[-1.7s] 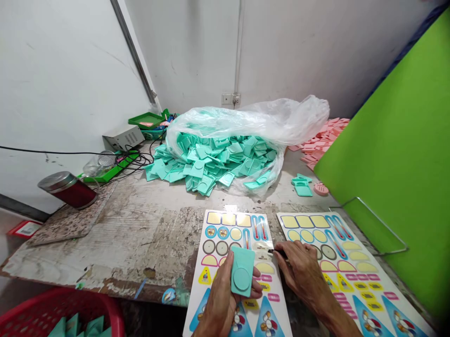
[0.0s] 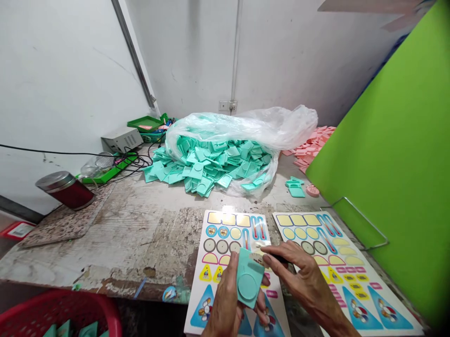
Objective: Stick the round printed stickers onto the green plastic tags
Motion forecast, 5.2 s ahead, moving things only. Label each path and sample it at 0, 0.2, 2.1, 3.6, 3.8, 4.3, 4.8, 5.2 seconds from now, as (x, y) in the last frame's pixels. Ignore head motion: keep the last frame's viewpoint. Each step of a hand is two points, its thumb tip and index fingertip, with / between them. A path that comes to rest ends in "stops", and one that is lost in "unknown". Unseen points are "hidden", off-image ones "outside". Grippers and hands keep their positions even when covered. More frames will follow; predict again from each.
green plastic tag: (249, 278) (252, 284) (217, 289) (168, 250) (174, 256) (225, 290) (209, 245) (210, 244)
green plastic tag: hidden hidden hidden (243, 201) (238, 189) stops
black tweezers: (277, 256) (276, 265) (268, 282) (253, 200) (258, 196) (256, 294) (234, 229) (235, 235)
left hand: (236, 251)/(265, 267) (237, 255)/(263, 265) (213, 290)/(213, 274) (169, 241)/(170, 238) (177, 247)/(180, 243) (229, 271)/(234, 272) (212, 230)/(217, 237) (214, 232)/(216, 238)
right hand: (266, 255)/(261, 252) (262, 262)/(258, 261) (253, 289)/(256, 276) (247, 198)/(251, 206) (246, 198)/(248, 202) (243, 281)/(243, 290) (233, 226)/(233, 230) (232, 231)/(233, 237)

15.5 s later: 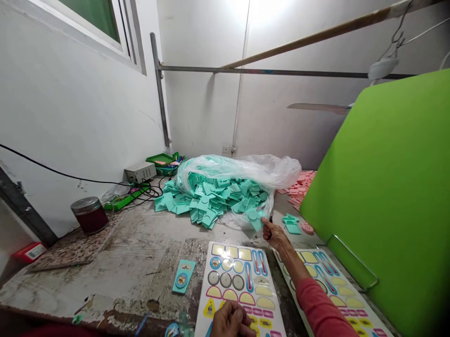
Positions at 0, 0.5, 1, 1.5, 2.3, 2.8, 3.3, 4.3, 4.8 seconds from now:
green plastic tag: (255, 219) (241, 310) (230, 310) (230, 308) (226, 309) (232, 318) (221, 290) (201, 306) (232, 288)
printed sticker sheet: (240, 292) (240, 292) (240, 292) (240, 292) (240, 292) (240, 292) (240, 292) (240, 302) (240, 299)
black tweezers: (271, 220) (262, 282) (284, 319) (281, 321) (260, 301) (263, 308) (257, 278) (281, 310) (289, 283)
left hand: (242, 301)/(244, 315) (249, 297)/(254, 306) (235, 291)/(240, 306) (220, 282)/(241, 309) (215, 283)/(240, 308) (239, 296)/(243, 310) (228, 276)/(231, 286) (206, 290)/(212, 301) (237, 272)/(241, 284)
right hand: (259, 213)/(264, 225) (252, 284)/(249, 283) (273, 311)/(270, 296) (273, 315)/(277, 298) (253, 300)/(255, 298) (257, 299)/(256, 298) (254, 276)/(254, 278) (273, 303)/(277, 300) (284, 282)/(284, 281)

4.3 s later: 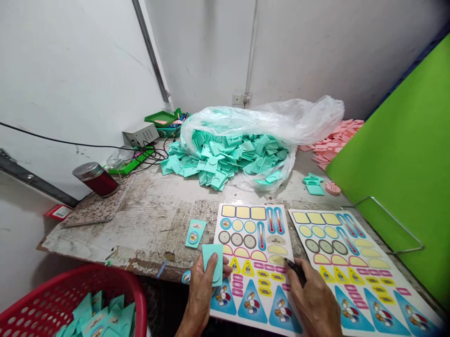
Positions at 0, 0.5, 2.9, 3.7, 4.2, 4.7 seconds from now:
green plastic tag: (212, 264) (245, 253) (265, 265) (224, 240) (224, 241) (229, 249)
black tweezers: (296, 270) (310, 249) (286, 250) (237, 224) (239, 209) (252, 249)
left hand: (217, 252)/(224, 259) (251, 240)/(255, 249) (265, 247)/(273, 253) (229, 229)/(231, 234) (228, 229)/(232, 233) (215, 232)/(228, 226)
right hand: (288, 264)/(292, 260) (303, 248)/(303, 246) (271, 251)/(274, 248) (237, 220)/(238, 225) (229, 208)/(238, 214) (234, 246)/(245, 251)

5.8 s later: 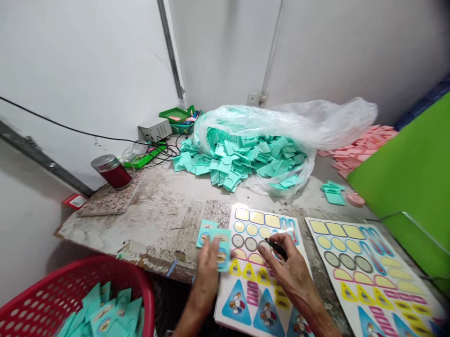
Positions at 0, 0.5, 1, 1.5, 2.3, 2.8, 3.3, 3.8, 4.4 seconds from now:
green plastic tag: (219, 250) (212, 230) (167, 231) stops
green plastic tag: hidden (280, 185) (293, 184) (286, 270) (243, 263) (243, 267) (265, 276) (284, 275) (284, 274)
printed sticker sheet: (265, 265) (265, 265) (265, 265) (265, 265) (265, 268) (295, 270) (366, 278) (378, 280) (378, 280)
black tweezers: (276, 248) (296, 208) (312, 186) (312, 254) (320, 277) (366, 284) (439, 286) (313, 269) (309, 269)
left hand: (215, 244)/(220, 240) (216, 231)/(209, 218) (207, 219)/(205, 214) (297, 265)/(296, 265) (253, 250)/(251, 255) (255, 255)/(250, 257) (275, 264)/(273, 271) (290, 260)/(288, 265) (291, 261)/(289, 265)
right hand: (262, 247)/(269, 244) (287, 207)/(289, 207) (295, 182)/(295, 190) (302, 250)/(294, 258) (303, 272)/(312, 270) (352, 274)/(346, 278) (411, 278)/(422, 280) (314, 269)/(312, 274) (314, 269)/(314, 278)

